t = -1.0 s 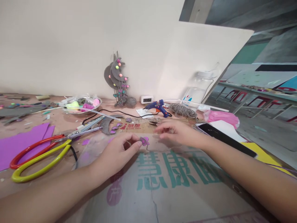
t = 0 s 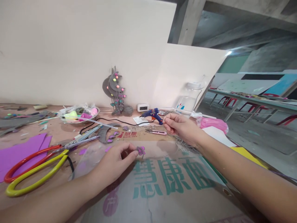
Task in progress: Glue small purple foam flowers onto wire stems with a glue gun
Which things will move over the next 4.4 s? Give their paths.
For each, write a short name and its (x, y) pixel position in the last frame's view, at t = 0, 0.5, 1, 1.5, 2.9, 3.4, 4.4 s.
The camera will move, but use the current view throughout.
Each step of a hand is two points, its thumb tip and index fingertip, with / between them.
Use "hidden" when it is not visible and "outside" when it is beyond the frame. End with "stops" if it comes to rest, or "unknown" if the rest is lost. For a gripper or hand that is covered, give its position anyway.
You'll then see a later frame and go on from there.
right hand: (164, 119)/(166, 124) (164, 123)/(163, 119) (166, 119)/(165, 121) (165, 119)/(166, 121) (154, 151)/(146, 150) (156, 147)/(148, 149) (148, 156)/(140, 151)

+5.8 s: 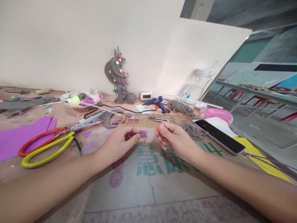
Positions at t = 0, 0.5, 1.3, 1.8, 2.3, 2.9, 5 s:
purple foam flower with gray stem: (143, 134) (144, 134) (144, 134) (145, 134) (143, 131) (142, 131) (151, 139)
right hand: (158, 126)/(157, 135) (157, 129)/(153, 131) (161, 145)/(161, 153) (157, 130)/(158, 135) (163, 124)/(161, 128) (158, 132)/(157, 128) (183, 105)/(176, 109)

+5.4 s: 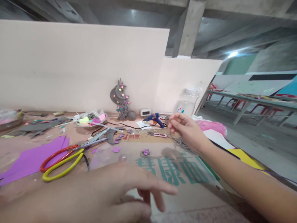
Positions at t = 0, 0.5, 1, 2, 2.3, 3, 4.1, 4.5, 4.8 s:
purple foam flower with gray stem: (146, 152) (146, 152) (146, 152) (146, 152) (146, 152) (144, 145) (145, 147) stops
left hand: (146, 201)/(173, 194) (144, 154)/(148, 154) (146, 160)/(148, 162) (134, 162)/(126, 173) unknown
right hand: (171, 119)/(172, 121) (162, 149)/(158, 160) (149, 154)/(152, 169) (158, 133)/(158, 145) (156, 135)/(156, 145) (153, 140)/(153, 145) (149, 148)/(150, 152) (149, 148)/(151, 154) (151, 145)/(153, 153)

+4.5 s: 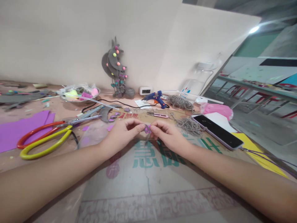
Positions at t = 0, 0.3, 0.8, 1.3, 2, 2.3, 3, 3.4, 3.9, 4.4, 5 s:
purple foam flower with gray stem: (148, 129) (148, 128) (145, 128) (150, 125) (152, 124) (150, 128) (147, 124) (146, 123) (145, 123) stops
blue hot glue gun: (155, 96) (155, 96) (155, 96) (155, 96) (155, 96) (155, 96) (155, 96) (155, 96) (155, 96) (155, 97) (170, 93)
left hand: (145, 126)/(145, 129) (145, 127)/(146, 130) (151, 136)/(150, 124) (149, 139)/(152, 120) (143, 136)/(149, 121) (145, 130)/(149, 121) (146, 127)/(145, 131) (145, 125)/(143, 129) stops
right hand: (150, 127)/(152, 134) (153, 124)/(154, 133) (151, 126)/(151, 131) (155, 123)/(155, 129) (157, 122)/(156, 128) (153, 127)/(153, 132) (157, 127)/(149, 125) (157, 126)/(151, 126) (166, 104)/(166, 98) (154, 103)/(156, 101) (165, 102)/(164, 104)

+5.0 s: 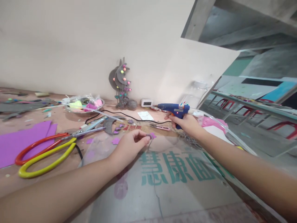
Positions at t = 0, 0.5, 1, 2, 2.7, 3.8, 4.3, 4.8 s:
blue hot glue gun: (173, 108) (181, 141) (176, 142) hidden (177, 142) (177, 141) hidden hidden
right hand: (169, 116)/(167, 118) (174, 146)/(172, 146) (170, 148)/(173, 149) unknown

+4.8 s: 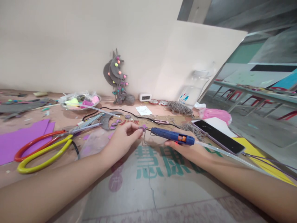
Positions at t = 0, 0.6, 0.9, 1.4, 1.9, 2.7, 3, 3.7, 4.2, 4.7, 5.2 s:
purple foam flower with gray stem: (143, 128) (145, 127) (145, 128) (145, 129) (145, 127) (147, 129) (146, 129) (146, 130) (149, 133) stops
blue hot glue gun: hidden (183, 99) (158, 99) (155, 103) stops
left hand: (144, 130)/(141, 133) (143, 129)/(141, 132) (144, 129)/(141, 132) (144, 130)/(142, 133) (143, 129)/(141, 132) (144, 130)/(142, 133) (144, 131)/(142, 134) (145, 131)/(142, 134) (148, 135)/(146, 138) (148, 136)/(149, 135) (148, 135)/(150, 138)

